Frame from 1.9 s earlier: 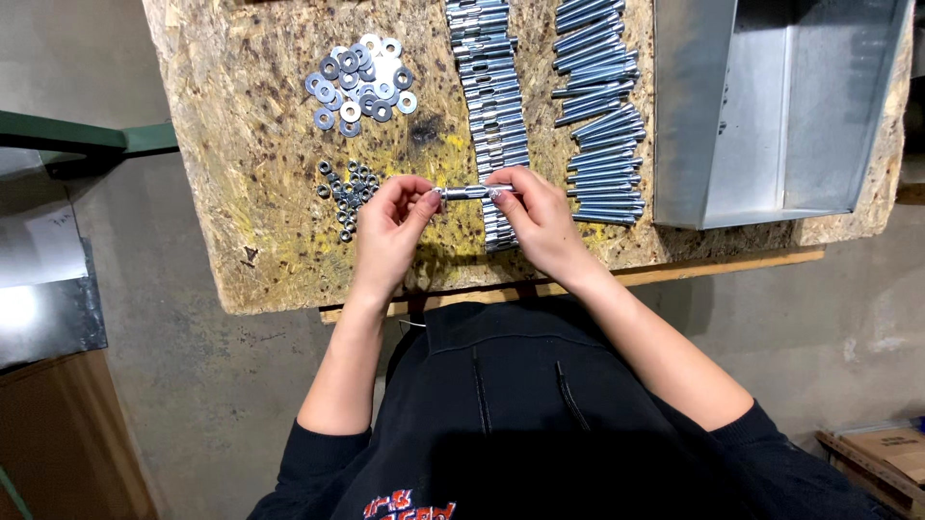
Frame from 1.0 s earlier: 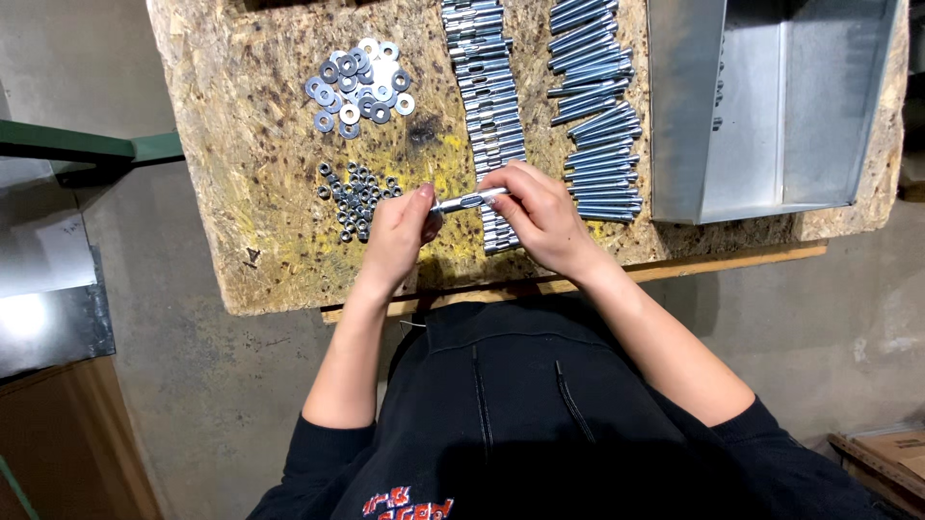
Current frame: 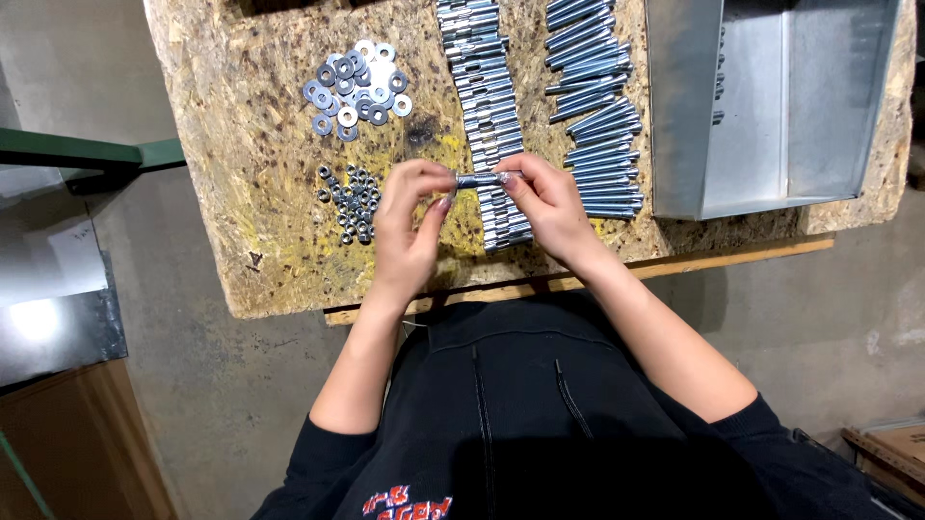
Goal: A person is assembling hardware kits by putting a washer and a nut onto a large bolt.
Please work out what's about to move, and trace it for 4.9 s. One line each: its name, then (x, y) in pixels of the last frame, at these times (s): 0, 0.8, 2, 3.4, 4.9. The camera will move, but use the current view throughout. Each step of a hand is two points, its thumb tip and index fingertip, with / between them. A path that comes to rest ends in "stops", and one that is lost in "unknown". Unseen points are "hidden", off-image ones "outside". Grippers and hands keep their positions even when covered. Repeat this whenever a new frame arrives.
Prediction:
steel bolt with sleeve and washer: (481, 181) (474, 187) (539, 195) (686, 149) (700, 170)
small steel nut: (452, 183) (441, 188) (494, 197) hidden hidden
left hand: (437, 190)/(452, 177) (438, 195)/(447, 178) (492, 196)/(493, 211) (632, 172)/(644, 184) (584, 238)/(575, 231)
right hand: (504, 177)/(491, 174) (498, 182)/(483, 178) (548, 186)/(537, 182) (671, 152)/(679, 142) (702, 155)/(697, 156)

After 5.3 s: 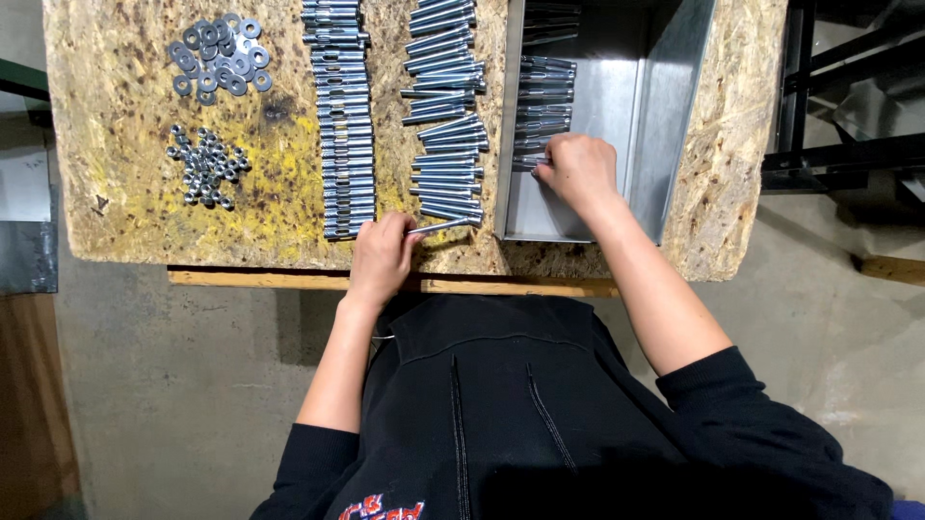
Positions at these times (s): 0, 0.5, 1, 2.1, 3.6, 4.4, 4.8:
long steel bolt: (438, 227) (439, 223) (404, 198) (362, 123) (313, 124) (288, 126) (299, 119)
slotted metal sleeve: hidden hidden hidden hidden (238, 118) (279, 123) (292, 116)
left hand: (423, 234)/(412, 230) (426, 232)/(415, 226) (394, 203)/(383, 199) (271, 78)/(267, 53) (219, 122)/(217, 115) (231, 92)/(217, 62) (251, 90)/(237, 83)
right hand: (542, 170)/(554, 163) (547, 164)/(552, 148) (434, 184)/(428, 168) (389, 132)/(375, 149) (329, 125)/(325, 115) (305, 128)/(296, 125) (315, 123)/(305, 117)

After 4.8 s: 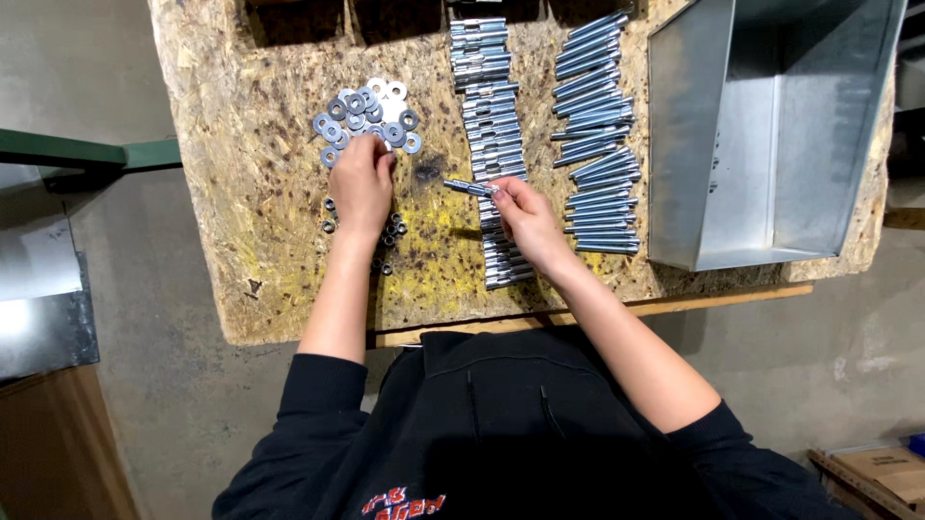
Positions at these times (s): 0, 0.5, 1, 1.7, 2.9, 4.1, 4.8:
long steel bolt: (474, 189) (459, 189) (462, 203) (469, 213) (485, 215) (479, 218) (478, 219)
slotted metal sleeve: (471, 188) (457, 188) (461, 202) (467, 214) (483, 215) (476, 218) (476, 219)
flat steel washer: (380, 146) (432, 183) (441, 197) (449, 212) (462, 216) stops
small steel nut: hidden hidden hidden (429, 220) (453, 217) stops
left hand: (394, 160)/(383, 156) (432, 192)/(424, 190) (399, 230)/(397, 215) (436, 223)/(434, 212) (450, 215)/(457, 213) (451, 218)/(454, 200) (452, 224)/(450, 204)
right hand: (498, 193)/(483, 187) (483, 196)/(468, 195) (487, 203)/(472, 202) (496, 212)/(478, 206) (511, 213)/(494, 208) (505, 215)/(490, 212) (507, 217)/(494, 215)

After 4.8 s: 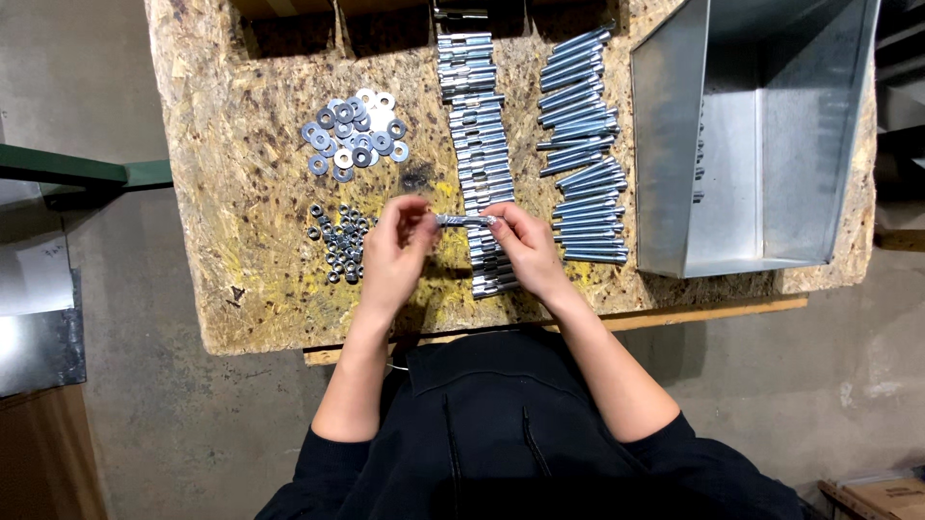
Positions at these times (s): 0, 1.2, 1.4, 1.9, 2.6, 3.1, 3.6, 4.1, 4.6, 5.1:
long steel bolt: (464, 221) (672, 228) (732, 221) (663, 228) (647, 219) (647, 216) (668, 216) (692, 215) stops
slotted metal sleeve: (461, 221) (675, 228) (738, 221) (665, 228) (648, 219) (650, 216) (669, 217) (691, 217) (691, 217) hidden
flat steel washer: (442, 221) (660, 227) (725, 220) hidden hidden hidden hidden hidden hidden hidden
small steel nut: (437, 221) (656, 225) (719, 219) (653, 230) hidden hidden hidden hidden hidden hidden
long steel bolt: (594, 259) (594, 259) (594, 259) (594, 259) (594, 259) (587, 263) (591, 269) (552, 259) (540, 179) (523, 148)
left hand: (436, 224)/(435, 205) (662, 223)/(652, 223) (725, 219)/(708, 218) (662, 199)/(672, 205) (622, 209)/(628, 221) (571, 272)/(576, 262) (580, 278)/(570, 274) (550, 262)/(534, 257) (446, 129)/(444, 105) (448, 102)/(439, 86)
right hand: (493, 220)/(480, 219) (709, 227)/(691, 225) (758, 226)/(755, 213) (685, 232)/(683, 223) (659, 223)/(669, 212) (665, 229)/(670, 203) (710, 202)/(725, 204) (572, 259)/(567, 248) (569, 191)/(557, 195) (548, 160)/(536, 164)

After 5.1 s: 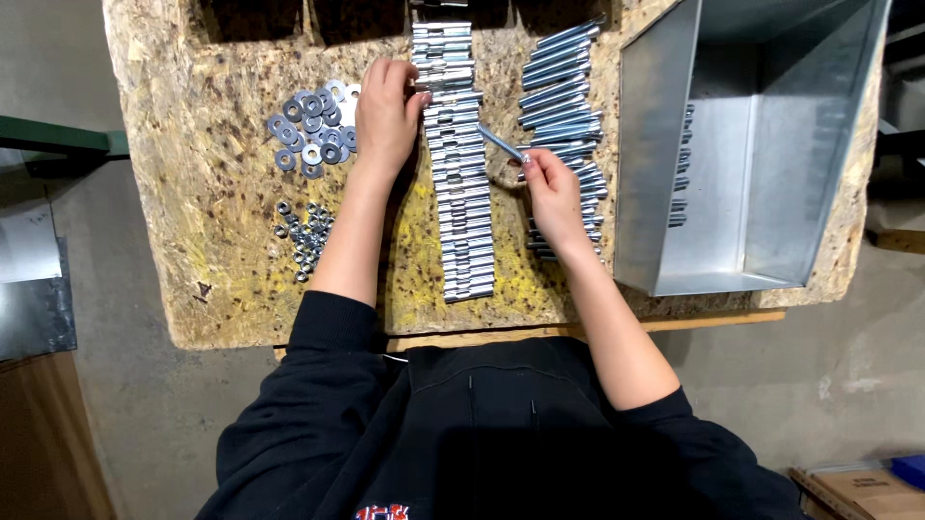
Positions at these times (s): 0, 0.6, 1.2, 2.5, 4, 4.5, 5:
long steel bolt: (503, 146) (498, 111) (453, 114) (377, 137) (441, 210) (448, 222) (451, 225)
slotted metal sleeve: (438, 90) (431, 87) (401, 114) (376, 135) (438, 209) (446, 221) (448, 224)
flat steel washer: hidden hidden hidden (347, 134) (422, 205) (429, 217) (428, 222)
left hand: (426, 93)/(415, 76) (410, 90)/(414, 82) (387, 114)/(389, 108) (343, 147)/(342, 143) (412, 227)/(407, 213) (417, 220)/(414, 209) (417, 212)/(429, 228)
right hand: (527, 161)/(515, 164) (520, 129)/(505, 130) (479, 114)/(468, 108) (401, 141)/(401, 157) (462, 213)/(452, 216) (469, 221)/(462, 223) (468, 225)/(462, 221)

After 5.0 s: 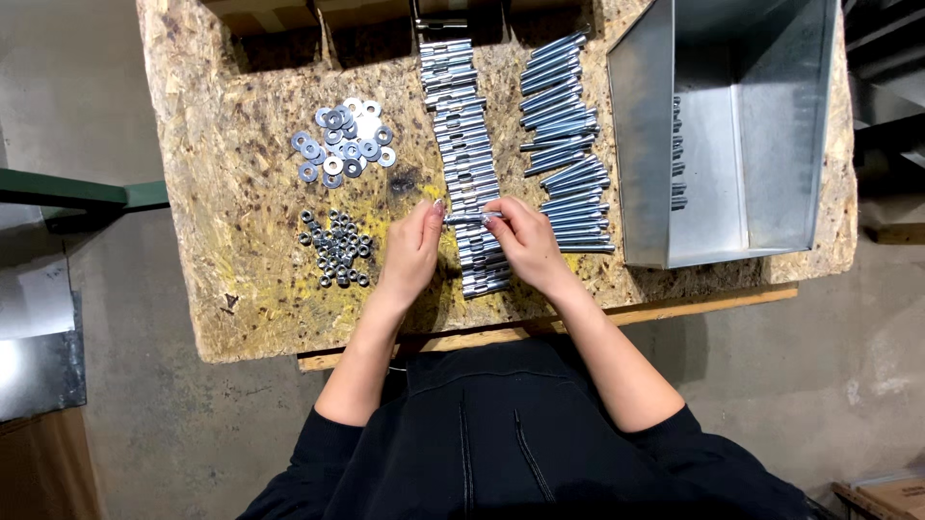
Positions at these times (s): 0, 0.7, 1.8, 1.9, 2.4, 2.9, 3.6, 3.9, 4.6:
left hand: (436, 209)/(447, 227) (426, 202)/(435, 240) (440, 215)/(441, 203) (438, 215)/(439, 202) (438, 215)/(438, 198) (431, 213)/(427, 187) (440, 220)/(441, 206) (428, 210)/(428, 207) (427, 204)/(428, 200)

